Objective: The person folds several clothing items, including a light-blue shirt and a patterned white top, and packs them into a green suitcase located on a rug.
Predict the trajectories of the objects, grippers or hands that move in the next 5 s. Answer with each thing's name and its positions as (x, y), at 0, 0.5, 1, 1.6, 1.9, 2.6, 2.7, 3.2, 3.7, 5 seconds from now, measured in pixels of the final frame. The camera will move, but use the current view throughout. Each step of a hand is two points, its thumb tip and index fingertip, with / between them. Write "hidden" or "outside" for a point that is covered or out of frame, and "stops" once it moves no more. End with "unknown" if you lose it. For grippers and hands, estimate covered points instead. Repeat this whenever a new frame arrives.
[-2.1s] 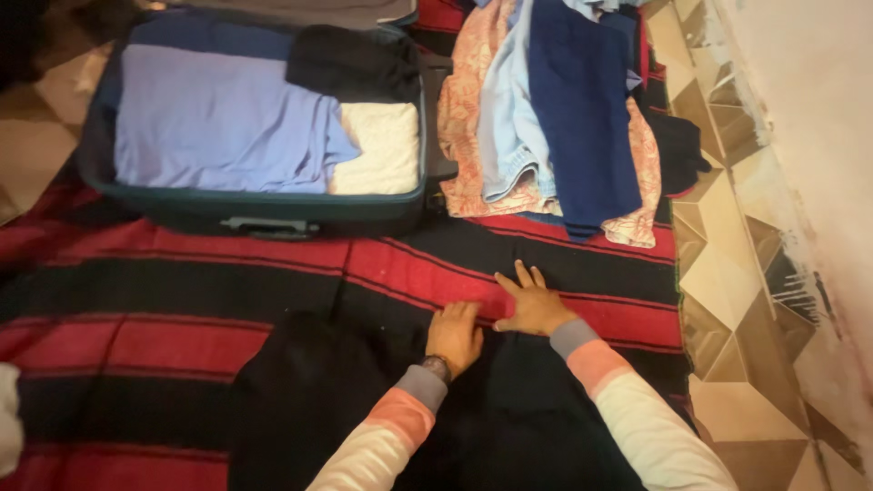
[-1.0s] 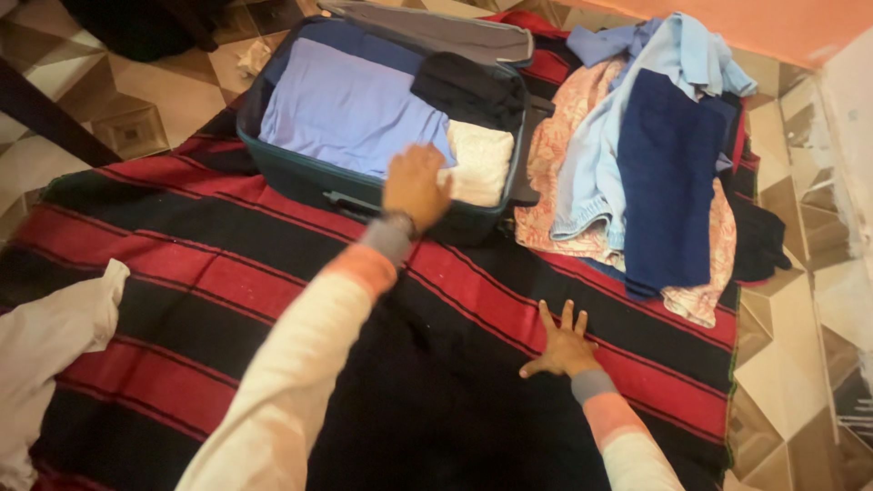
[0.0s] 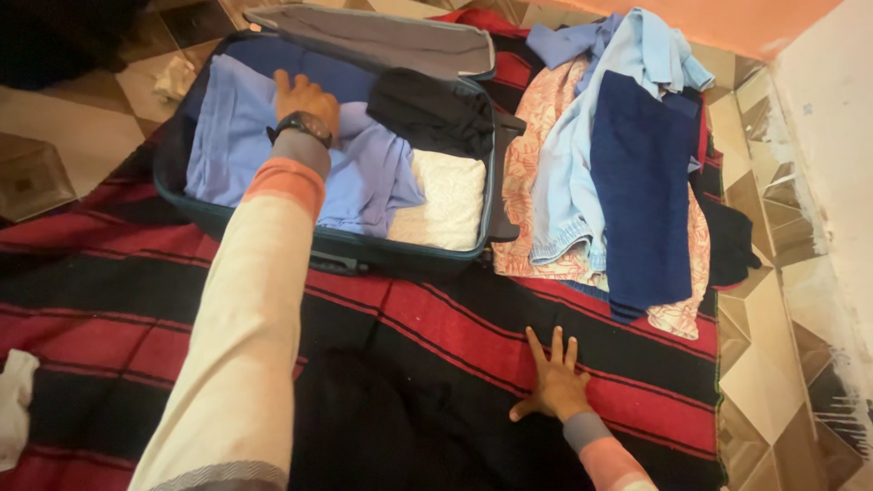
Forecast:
light periwinkle-blue trousers: (311, 157) (512, 200) (584, 373) (522, 362) (521, 367) (530, 372) (532, 372) (526, 377) (527, 386) (531, 375)
left hand: (327, 118)/(324, 107) (459, 164)/(450, 131) (523, 339)/(520, 323) (477, 359)/(474, 348) (471, 349)/(466, 337) (479, 366)/(458, 329) (480, 367)/(457, 329) (479, 366)/(463, 324) (463, 371)/(462, 344) (457, 364)/(481, 343)
right hand: (516, 424)/(530, 328) (522, 434)/(543, 350) (617, 387)/(614, 363) (588, 375)/(603, 363) (565, 345)/(600, 339) (569, 385)/(585, 359) (566, 383)/(586, 354) (554, 390)/(568, 349) (565, 397)/(582, 358) (554, 384)/(573, 377)

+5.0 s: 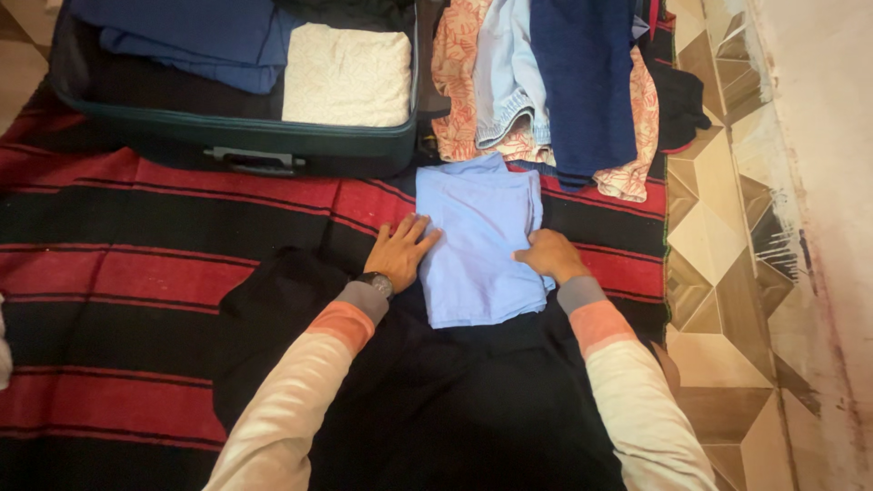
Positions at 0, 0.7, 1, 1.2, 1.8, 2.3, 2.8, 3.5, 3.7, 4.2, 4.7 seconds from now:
light periwinkle-blue trousers: (482, 243) (482, 243) (463, 247) (449, 241) (472, 241) (467, 239) (470, 240) (462, 245) (464, 243) (467, 241) (476, 247)
left hand: (417, 252)/(437, 229) (433, 250)/(435, 240) (412, 237)/(413, 233) (378, 228)/(379, 228) (366, 220)/(363, 211) (401, 251)/(370, 220) (336, 233)/(309, 203) (401, 272)/(397, 248) (404, 275)/(401, 272) (389, 244)/(385, 247) (375, 260)/(349, 216)
right hand: (513, 259)/(532, 252) (448, 275)/(434, 259) (484, 244)/(485, 232) (524, 239)/(552, 220) (582, 241)/(582, 231) (556, 251)/(571, 220) (598, 256)/(608, 216) (492, 280)/(498, 233) (496, 275)/(499, 232) (583, 252)/(613, 229) (604, 281)/(604, 254)

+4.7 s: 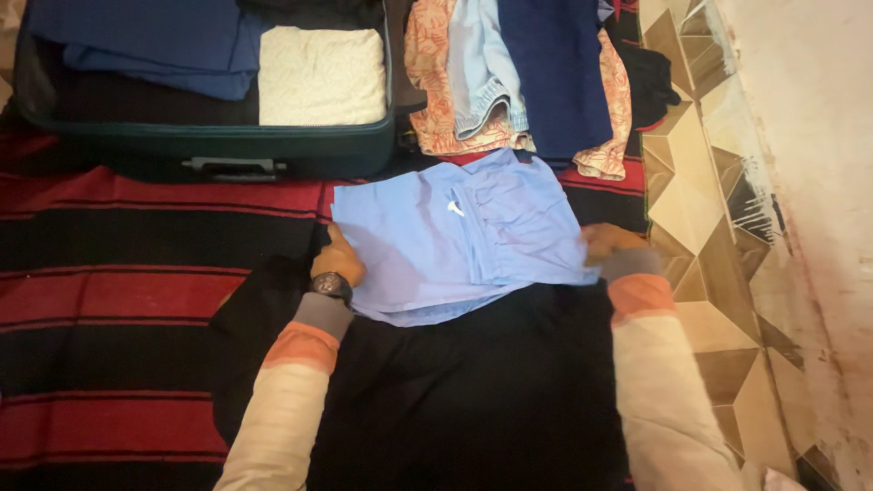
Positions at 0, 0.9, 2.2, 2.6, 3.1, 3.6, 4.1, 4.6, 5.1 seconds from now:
light periwinkle-blue trousers: (457, 239) (446, 238) (500, 225) (482, 231) (484, 233) (488, 224) (495, 222) (495, 218) (485, 225)
left hand: (357, 260)/(326, 219) (390, 280)/(385, 236) (389, 276)/(383, 233) (385, 272)/(371, 231) (341, 245)/(321, 222) (348, 246)/(322, 217) (390, 237)/(386, 206) (369, 231)/(366, 213) (385, 249)/(377, 222)
right hand: (583, 260)/(582, 234) (477, 260)/(481, 216) (672, 206)/(695, 213) (615, 219)/(630, 229) (575, 220)/(591, 205) (479, 271)/(476, 243) (403, 311)/(392, 257) (448, 258)/(438, 231) (625, 209)/(628, 195)

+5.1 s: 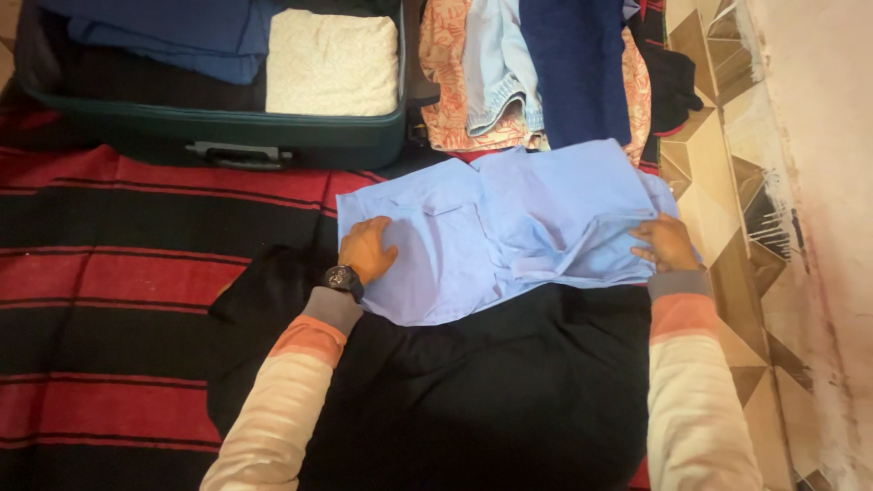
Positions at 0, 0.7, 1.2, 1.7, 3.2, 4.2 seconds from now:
left hand: (395, 247)/(388, 220) (405, 270)/(412, 239) (414, 254)/(412, 248) (407, 231)/(406, 231) (418, 256)/(414, 248) (425, 231)/(429, 241)
right hand: (643, 222)/(647, 208) (480, 277)/(479, 255) (479, 286)/(480, 260) (479, 283)/(480, 259) (459, 293)/(450, 248) (435, 287)/(407, 261)

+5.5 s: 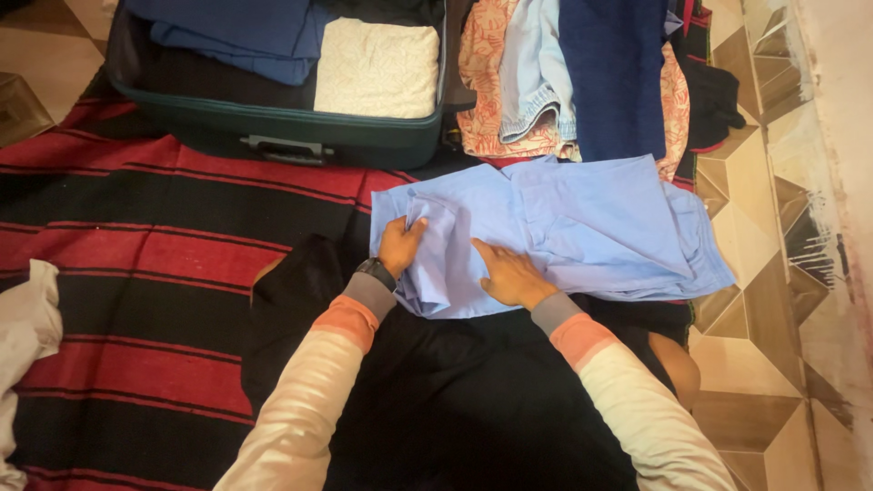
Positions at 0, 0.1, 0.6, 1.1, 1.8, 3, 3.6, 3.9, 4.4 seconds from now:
light periwinkle-blue trousers: (535, 235) (535, 235) (525, 233) (504, 234) (492, 234) (495, 235) (489, 234) stops
left hand: (424, 221)/(424, 224) (423, 219)/(423, 229) (380, 200)/(377, 195) (252, 206)/(245, 205) (273, 177)/(272, 176) (428, 279)/(426, 218) (536, 285)/(534, 273) (551, 296)/(553, 278) (535, 290)/(540, 267)
right hand: (483, 282)/(474, 239) (484, 282)/(475, 241) (486, 280)/(476, 248) (484, 284)/(474, 243) (480, 287)/(471, 252) (606, 227)/(615, 216) (589, 220)/(594, 209) stops

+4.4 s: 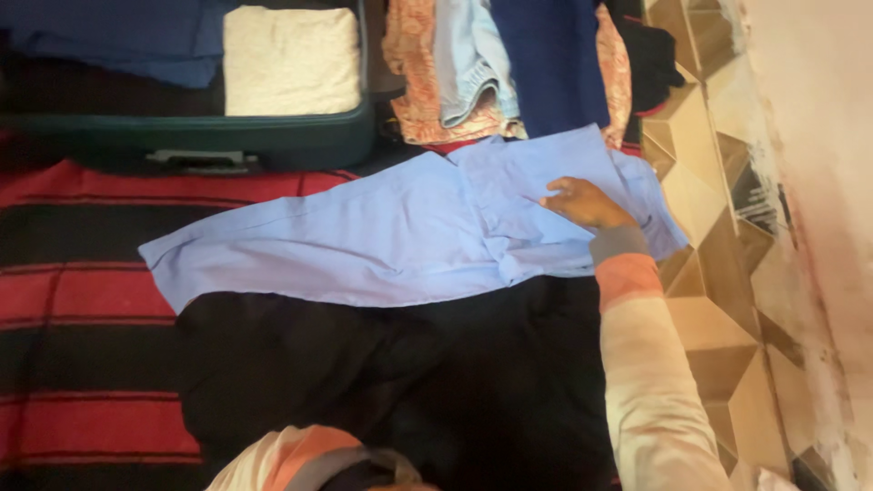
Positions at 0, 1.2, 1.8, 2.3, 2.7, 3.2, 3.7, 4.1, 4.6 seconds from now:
light periwinkle-blue trousers: (443, 226) (448, 224) (414, 220) (435, 227) (437, 221) (446, 225) stops
left hand: (490, 312)/(492, 290) (370, 235)/(369, 236) (166, 210)/(162, 205) (152, 230)/(113, 215) (392, 284)/(388, 250) (393, 302)/(405, 254) (394, 287)/(398, 276) (382, 235)/(378, 235) (378, 228)/(373, 228)
right hand: (545, 203)/(548, 189) (403, 307)/(395, 293) (579, 186)/(580, 183) (617, 210)/(621, 215) (615, 224)/(636, 229) (613, 230)/(629, 237) (612, 226)/(630, 229) (619, 210)/(628, 211) (599, 232)/(599, 231)

